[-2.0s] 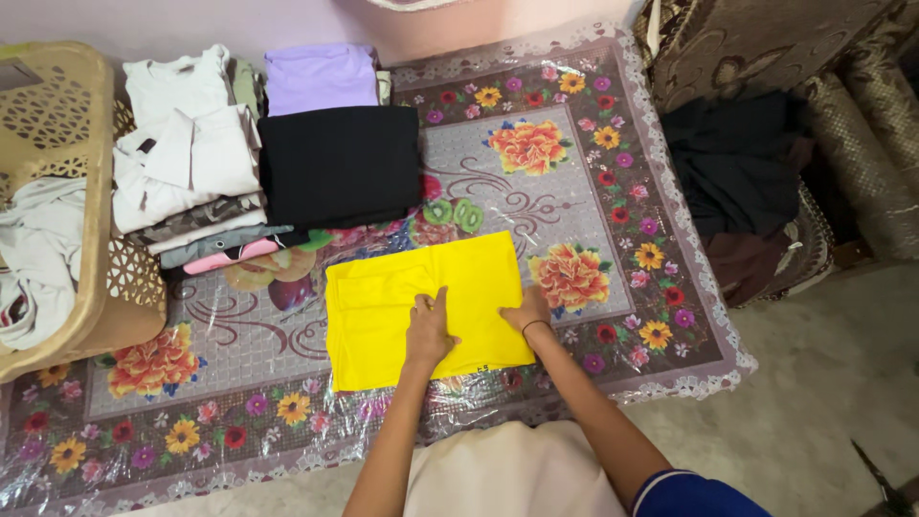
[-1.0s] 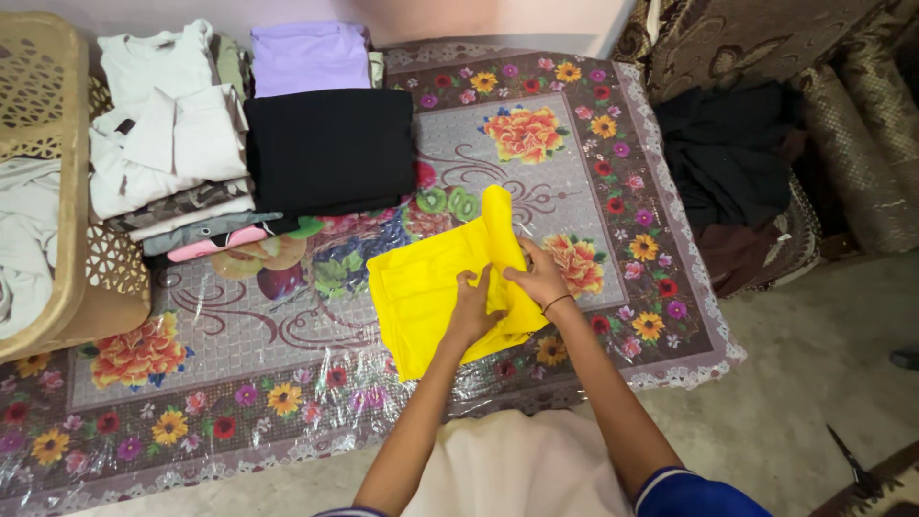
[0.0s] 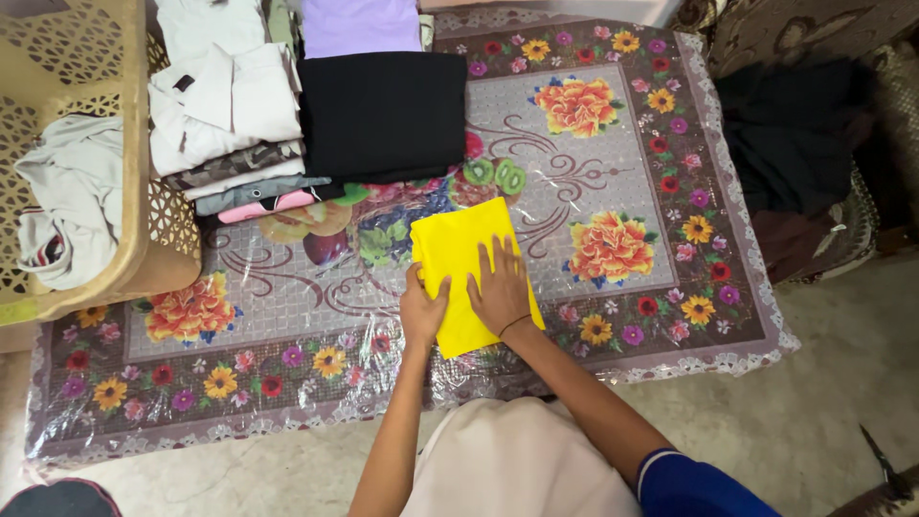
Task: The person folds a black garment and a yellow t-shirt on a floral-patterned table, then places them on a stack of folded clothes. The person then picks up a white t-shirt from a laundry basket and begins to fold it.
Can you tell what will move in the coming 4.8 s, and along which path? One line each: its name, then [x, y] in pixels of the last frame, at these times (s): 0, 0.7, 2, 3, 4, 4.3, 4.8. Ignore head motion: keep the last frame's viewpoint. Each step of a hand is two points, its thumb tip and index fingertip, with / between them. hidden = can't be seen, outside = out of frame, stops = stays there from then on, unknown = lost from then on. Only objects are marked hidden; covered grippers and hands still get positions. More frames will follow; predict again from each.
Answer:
yellow t-shirt: [472, 274] [465, 279] [473, 255] [465, 219] outside [357, 13] [342, 7]
left hand: [446, 280]/[420, 264] [415, 252]/[402, 256] [411, 231]/[407, 233] [421, 230]/[398, 199] [310, 23]/outside [322, 53]/[302, 1] outside
right hand: [471, 278]/[483, 245] [483, 282]/[523, 253] [504, 266]/[518, 240] [506, 209]/[515, 177] outside [399, 18]/outside outside

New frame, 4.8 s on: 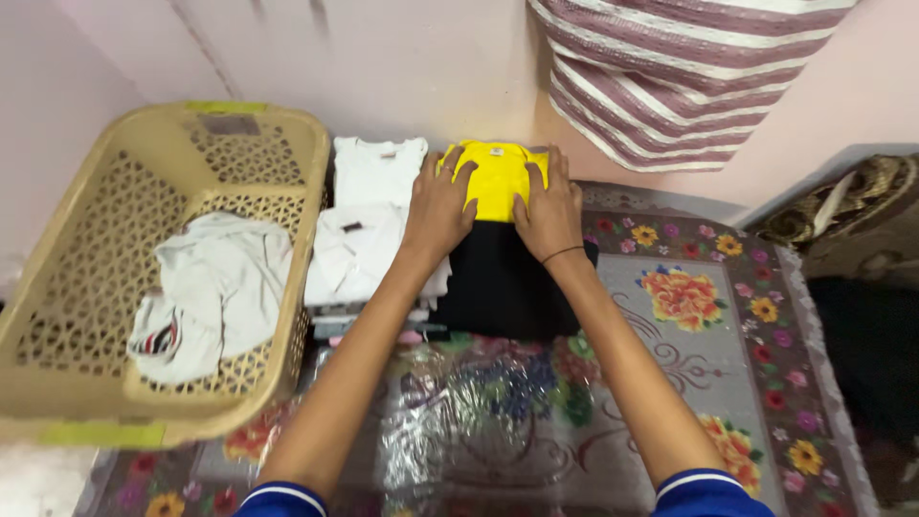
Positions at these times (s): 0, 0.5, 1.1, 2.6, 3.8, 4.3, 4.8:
white t-shirt with red and black striped trim: [215, 294] [215, 294] [222, 298] [247, 327] [461, 364] [456, 400] [464, 388]
left hand: [472, 203]/[470, 162] [377, 299]/[361, 256] [137, 289]/[119, 262] [175, 302]/[180, 271] [386, 344]/[413, 329] [376, 396]/[388, 365] [337, 382]/[328, 364]
right hand: [517, 199]/[532, 165] [380, 290]/[389, 245] [181, 300]/[182, 267] [211, 263]/[207, 257] [531, 372]/[532, 355] [535, 414]/[547, 392] [582, 418]/[591, 396]

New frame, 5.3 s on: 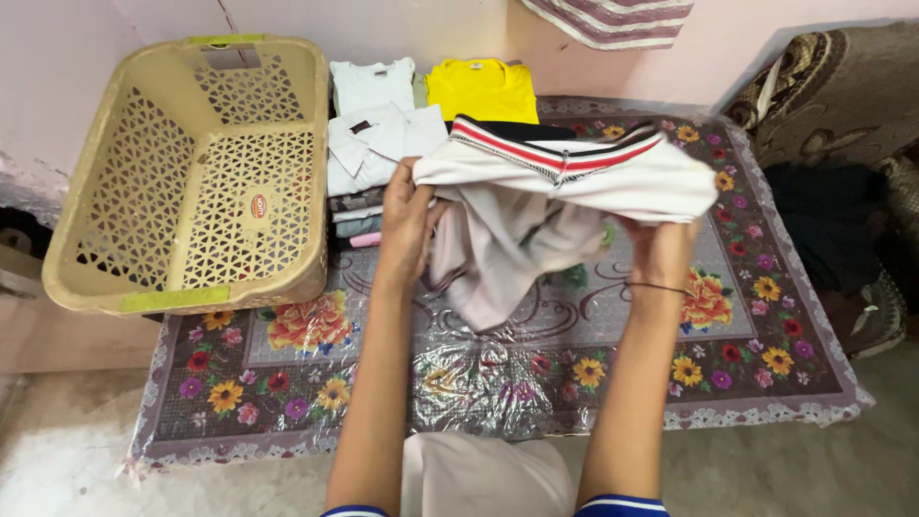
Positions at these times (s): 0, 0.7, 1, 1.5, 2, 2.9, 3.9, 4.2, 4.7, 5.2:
white t-shirt with red and black striped trim: [538, 208] [503, 286] [496, 280] [493, 284] [500, 291] [490, 296] [499, 295] [498, 293] [490, 293] [477, 297]
left hand: [432, 182]/[432, 166] [396, 325]/[410, 312] [400, 272]/[405, 259] [412, 250]/[410, 243] [428, 256]/[426, 250] [410, 260]/[408, 250] [443, 251]/[443, 245] [444, 247]/[444, 243] [452, 252]/[451, 248] [424, 233]/[428, 231]
right hand: [676, 180]/[654, 163] [545, 352]/[541, 335] [557, 267]/[578, 252] [517, 247]/[522, 236] [464, 321]/[467, 318] [513, 243]/[524, 240] [539, 260]/[571, 245] [514, 248]/[526, 240] [450, 311]/[447, 309] [476, 269]/[471, 260]

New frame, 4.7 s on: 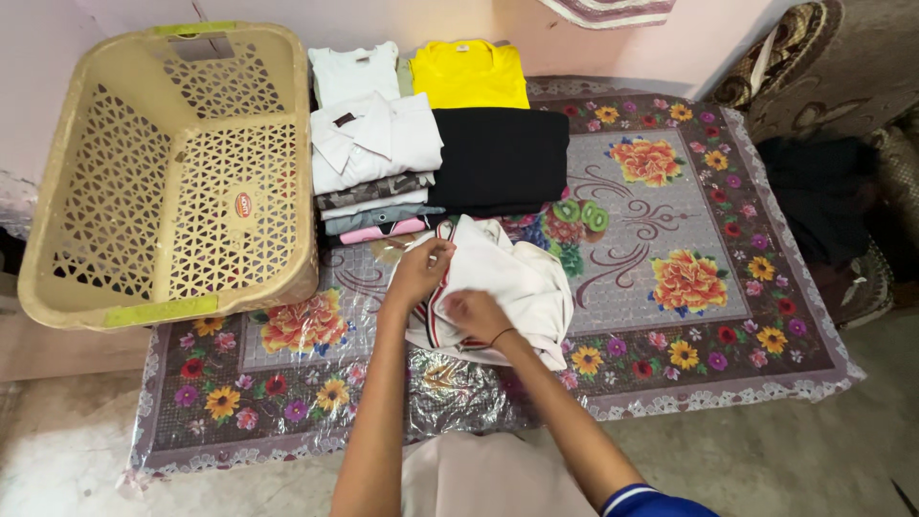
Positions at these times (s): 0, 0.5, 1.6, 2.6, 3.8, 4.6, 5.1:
white t-shirt with red and black striped trim: [492, 292] [480, 296] [470, 299] [472, 302] [479, 297] [492, 290] [480, 290]
left hand: [453, 252]/[451, 247] [424, 234]/[427, 231] [450, 276]/[426, 300] [444, 267]/[451, 259] [421, 299]/[425, 281] [492, 317]/[487, 305] [487, 316]/[465, 308]
right hand: [452, 311]/[449, 308] [477, 268]/[472, 259] [485, 308]/[487, 301] [507, 269]/[520, 257] [536, 269]/[539, 266] [533, 298]/[545, 318] [538, 302]/[555, 283]

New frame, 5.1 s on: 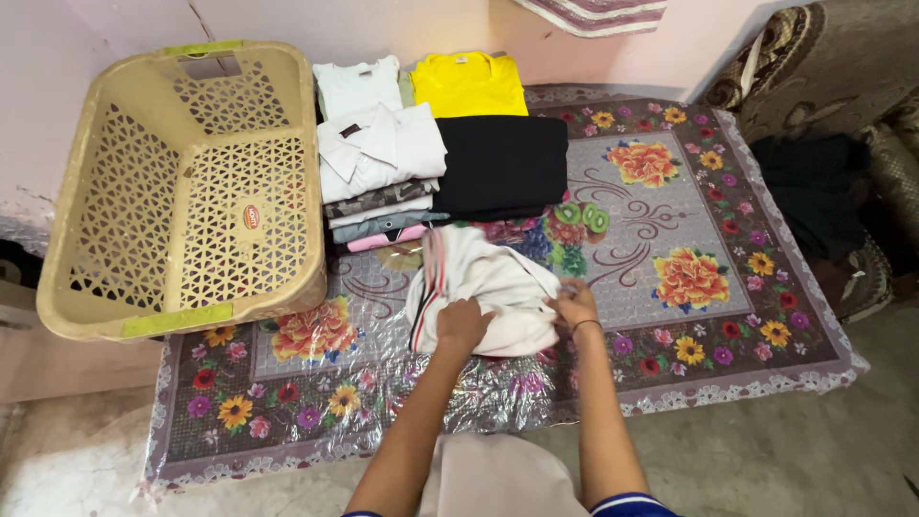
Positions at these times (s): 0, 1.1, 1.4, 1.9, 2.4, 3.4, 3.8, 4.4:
white t-shirt with red and black striped trim: [485, 292] [475, 309] [469, 310] [477, 311] [468, 316] [480, 314] [471, 313] [465, 314]
left hand: [494, 316]/[471, 310] [487, 332]/[464, 279] [489, 328]/[460, 279] [491, 328]/[440, 274] [443, 296]/[428, 287] [464, 296]/[456, 296] [427, 265]/[431, 273] [392, 306]/[378, 307]
right hand: [543, 301]/[559, 282] [571, 288]/[573, 299] [546, 302]/[551, 309] [582, 310]/[588, 323] [519, 298]/[526, 293] [524, 298]/[525, 295] [513, 306]/[516, 295] [542, 295]/[548, 294]

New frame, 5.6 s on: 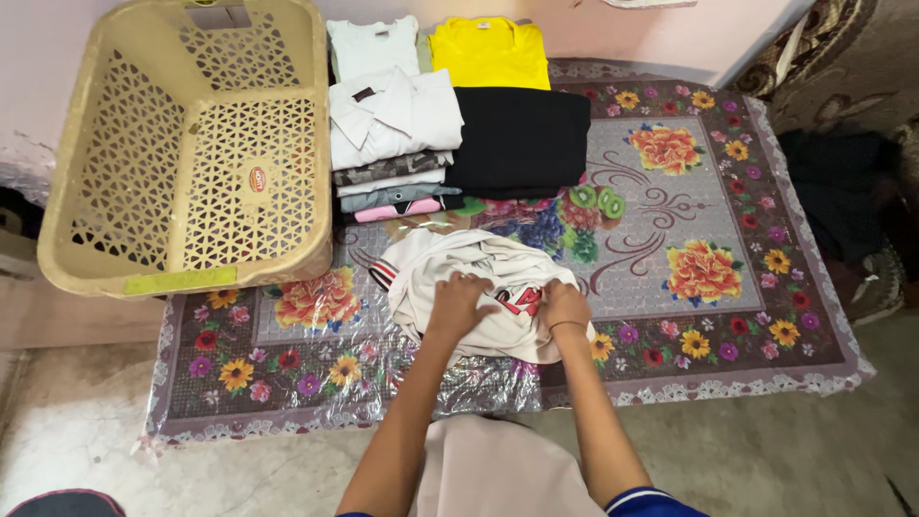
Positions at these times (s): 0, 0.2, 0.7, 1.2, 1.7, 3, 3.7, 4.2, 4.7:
left hand: [495, 311]/[489, 290] [490, 320]/[490, 301] [477, 317]/[482, 299] [481, 327]/[463, 285] [478, 332]/[462, 272] [461, 267]/[454, 263] [476, 275]/[468, 274] [439, 232]/[433, 237] [493, 237]/[471, 235]
right hand: [542, 300]/[549, 291] [550, 294]/[551, 291] [585, 320]/[591, 319] [525, 272]/[522, 271] [548, 299]/[549, 292] [573, 271]/[573, 267] [515, 277]/[524, 275] [554, 272]/[561, 253] [502, 239]/[506, 234]

